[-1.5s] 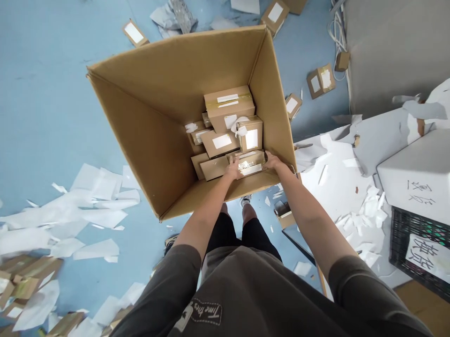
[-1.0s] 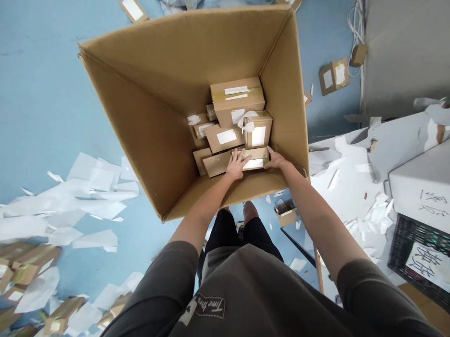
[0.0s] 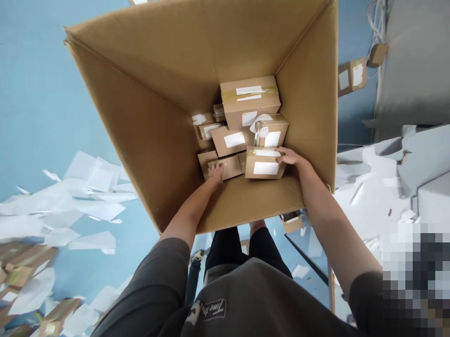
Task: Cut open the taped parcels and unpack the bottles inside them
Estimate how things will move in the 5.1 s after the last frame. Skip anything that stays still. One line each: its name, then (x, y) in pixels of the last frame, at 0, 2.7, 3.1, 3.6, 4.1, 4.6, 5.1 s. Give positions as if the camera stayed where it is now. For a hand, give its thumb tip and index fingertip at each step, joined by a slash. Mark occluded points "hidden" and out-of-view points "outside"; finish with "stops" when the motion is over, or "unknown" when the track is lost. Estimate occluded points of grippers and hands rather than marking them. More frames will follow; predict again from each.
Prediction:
small taped cardboard parcel with a long white label: (265, 163) (207, 178) (204, 178) stops
flat cardboard parcel with white labels and shiny tape: (271, 132) (271, 132) (270, 135) (269, 139) (264, 141) (253, 139) (241, 143)
left hand: (225, 186)/(224, 164) (207, 201)/(210, 175) (221, 173)/(220, 155) (257, 138)/(254, 123) (240, 130)/(243, 130) (220, 140)/(224, 142) (207, 155)/(212, 158)

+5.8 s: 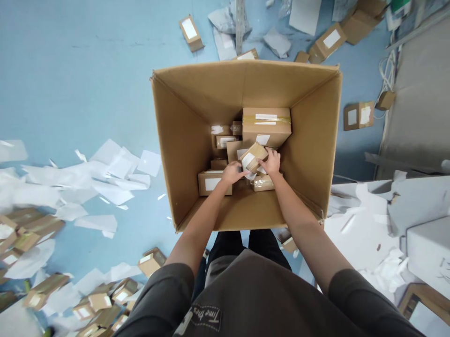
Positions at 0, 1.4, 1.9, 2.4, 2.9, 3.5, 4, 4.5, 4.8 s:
flat cardboard parcel with white labels and shiny tape: (254, 158) (255, 157) (256, 158) (297, 177) (418, 301) (360, 279) (376, 277) (372, 272) (371, 274)
left hand: (248, 176)/(244, 168) (250, 168)/(252, 149) (251, 171)/(254, 147) (272, 193)/(301, 160) (367, 289)/outside (339, 271)/(361, 267) (367, 261)/(389, 253) (340, 275)/(360, 269) (341, 267)/(358, 266)
right hand: (258, 159)/(264, 148) (254, 170)/(259, 149) (256, 171)/(261, 146) (280, 196)/(316, 158) (369, 296)/outside (339, 284)/(363, 279) (345, 291)/(365, 291) (348, 285)/(361, 280) (345, 286)/(354, 279)

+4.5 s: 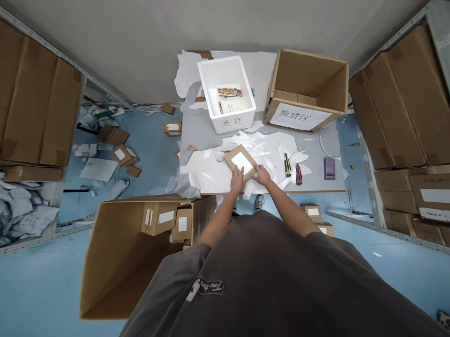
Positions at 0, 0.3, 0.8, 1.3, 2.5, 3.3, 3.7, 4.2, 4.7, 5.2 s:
flat cardboard parcel with white labels and shiny tape: (241, 163) (243, 162) (243, 163) (240, 165) (250, 163) (252, 164) (252, 166) (251, 165) (255, 165) (255, 161)
left hand: (246, 183)/(243, 168) (240, 182)/(241, 168) (247, 179)/(235, 164) (250, 183)/(253, 169) (248, 166)/(241, 153) (247, 169)/(241, 155) (248, 167)/(241, 158) (250, 182)/(248, 171) (247, 160)/(240, 151) (252, 174)/(252, 163)
right hand: (252, 178)/(253, 165) (255, 179)/(254, 169) (251, 180)/(250, 165) (246, 180)/(247, 167) (256, 156)/(256, 147) (259, 165)/(256, 157) (257, 160)/(259, 152) (259, 183)/(253, 173) (262, 156)/(260, 148) (262, 172)/(257, 161)

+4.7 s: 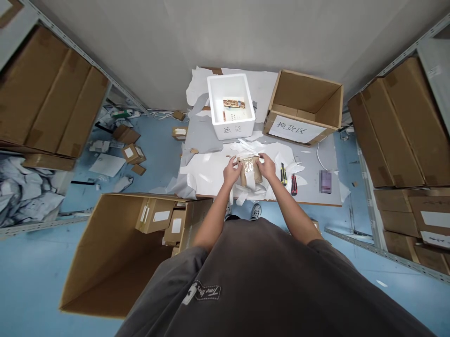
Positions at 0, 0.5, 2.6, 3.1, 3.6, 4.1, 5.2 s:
flat cardboard parcel with white labels and shiny tape: (250, 170) (251, 166) (247, 178) (240, 165) (240, 166) (241, 167) (245, 170)
yellow and black utility knife: (283, 174) (283, 174) (283, 174) (283, 174) (283, 173) (281, 165) (242, 157)
left hand: (242, 165)/(236, 156) (247, 179)/(248, 168) (235, 156)/(229, 149) (243, 185)/(242, 169) (240, 185)/(239, 169) (238, 177)/(234, 159) (245, 172)/(237, 157)
right hand: (257, 162)/(256, 155) (256, 177)/(253, 166) (247, 187)/(254, 173) (248, 174)/(251, 161) (283, 176)/(285, 176) (278, 169)/(283, 165) (243, 165)/(244, 158)

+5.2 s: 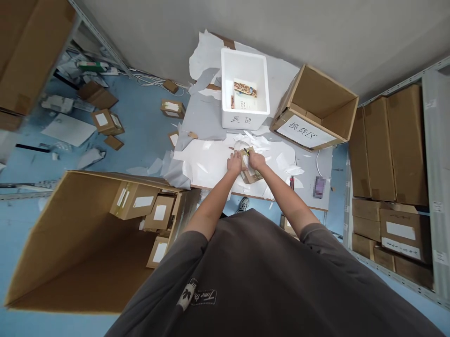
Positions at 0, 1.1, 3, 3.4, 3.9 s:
yellow and black utility knife: (247, 153) (264, 182) (276, 175) (275, 171) (272, 171)
left hand: (248, 169)/(241, 151) (248, 169)/(241, 151) (257, 166)/(259, 160) (253, 167)/(257, 161) (254, 169)/(256, 163)
right hand: (248, 161)/(249, 154) (266, 187)/(264, 185) (273, 174)/(270, 178) (268, 173)/(268, 170) (269, 172)/(268, 170)

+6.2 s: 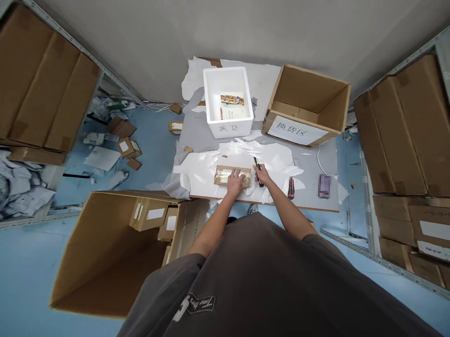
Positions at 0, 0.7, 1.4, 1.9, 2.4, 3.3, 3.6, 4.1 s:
flat cardboard parcel with white labels and shiny tape: (233, 176) (232, 177) (232, 176) (232, 177) (235, 177) (230, 174) (226, 173) (222, 174)
yellow and black utility knife: hidden (260, 190) (259, 184) (257, 177) (255, 186) (250, 186) (246, 180) (240, 181)
left hand: (244, 187)/(244, 177) (243, 187)/(243, 176) (242, 176)/(246, 170) (242, 177)/(245, 172) (232, 174)/(234, 166) (236, 188)/(224, 174) (224, 186)/(213, 174) unknown

